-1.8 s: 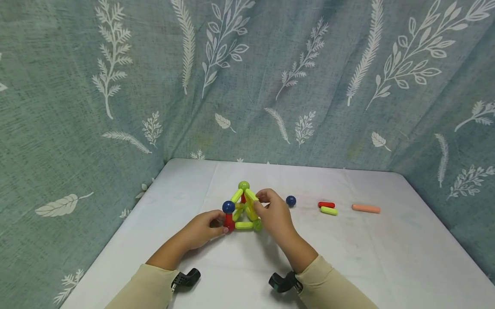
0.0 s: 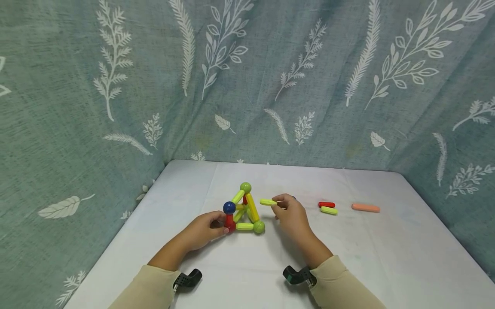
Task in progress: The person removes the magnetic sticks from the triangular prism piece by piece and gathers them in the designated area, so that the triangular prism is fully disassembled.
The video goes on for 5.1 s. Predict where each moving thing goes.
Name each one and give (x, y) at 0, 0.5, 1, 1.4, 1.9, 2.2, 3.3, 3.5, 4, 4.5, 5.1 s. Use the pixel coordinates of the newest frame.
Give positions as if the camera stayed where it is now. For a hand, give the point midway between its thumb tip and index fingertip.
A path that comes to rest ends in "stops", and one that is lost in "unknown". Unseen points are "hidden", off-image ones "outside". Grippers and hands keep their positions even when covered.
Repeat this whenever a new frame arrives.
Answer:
short lime-green magnetic stick: (268, 203) (288, 205) (307, 206) (320, 209) (330, 213) stops
right hand: (263, 203) (281, 205) (300, 205) (313, 209) (324, 213) (324, 214) (328, 217) (327, 213) (304, 211) (280, 219) (257, 215)

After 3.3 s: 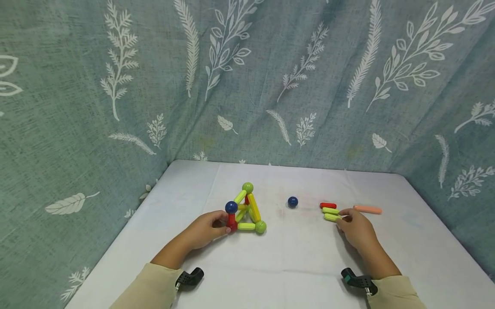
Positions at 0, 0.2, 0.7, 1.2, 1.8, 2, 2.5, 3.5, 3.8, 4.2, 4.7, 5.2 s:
long yellow magnetic stick: (254, 207) (254, 207) (254, 207) (254, 207) (254, 207) (254, 207) (254, 206) (256, 206) (257, 205) (262, 200) (264, 202) (261, 208)
right hand: (329, 217) (328, 214) (305, 211) (281, 219) (259, 214) (255, 211) (247, 214) (247, 213) (251, 211) (258, 204) (259, 205) (258, 210)

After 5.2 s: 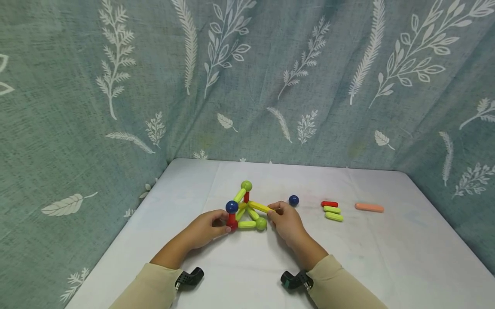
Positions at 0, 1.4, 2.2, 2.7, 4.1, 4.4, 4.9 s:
long yellow magnetic stick: (261, 208) (274, 209) (294, 205) (309, 205) (350, 207) (361, 210) (373, 215)
right hand: (259, 209) (271, 211) (291, 206) (305, 204) (347, 206) (358, 209) (372, 213)

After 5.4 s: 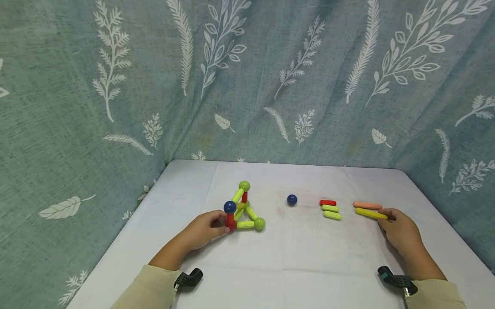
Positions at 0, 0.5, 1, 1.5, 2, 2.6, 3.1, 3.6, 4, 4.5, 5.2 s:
magnetic stick-and-ball structure: (244, 210) (244, 210) (243, 211) (243, 211) (243, 211) (243, 211) (244, 211) (240, 212) (240, 215) (238, 217) (240, 222)
green magnetic ball: (259, 224) (259, 224) (259, 224) (259, 224) (259, 224) (259, 224) (261, 223) (262, 219) (263, 213) (266, 216) (269, 221)
short lime-green magnetic stick: (245, 225) (245, 225) (245, 225) (245, 225) (245, 225) (245, 225) (246, 226) (249, 224) (252, 223) (253, 225) (256, 229)
left hand: (222, 224) (222, 224) (222, 224) (221, 225) (221, 227) (221, 227) (222, 229) (220, 227) (212, 217) (208, 222) (208, 229)
right hand: (371, 215) (374, 217) (373, 214) (341, 210) (298, 225) (263, 226) (251, 224) (252, 219) (252, 213) (254, 215) (254, 223)

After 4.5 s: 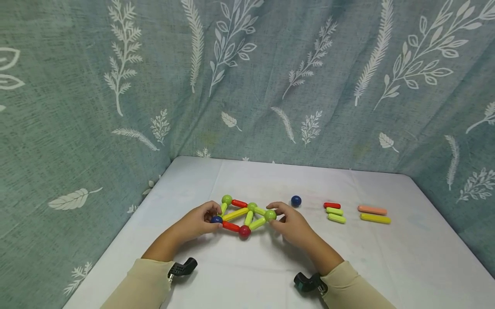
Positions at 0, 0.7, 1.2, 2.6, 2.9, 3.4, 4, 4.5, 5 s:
green magnetic ball: (271, 216) (274, 221) (274, 222) (300, 201) (307, 198) stops
left hand: (213, 219) (213, 226) stops
right hand: (259, 215) (259, 222) (259, 224) (285, 199) (295, 196) (295, 199) (291, 194) (261, 218) (258, 228)

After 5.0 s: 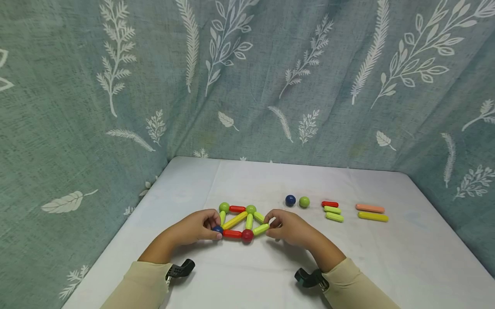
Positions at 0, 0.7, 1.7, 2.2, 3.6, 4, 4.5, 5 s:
short lime-green magnetic stick: (261, 229) (262, 231) (263, 235) (264, 236) (308, 226) (321, 224) (331, 223) (333, 223)
right hand: (256, 229) (256, 232) (257, 236) (258, 236) (301, 227) (313, 224) (324, 223) (327, 224)

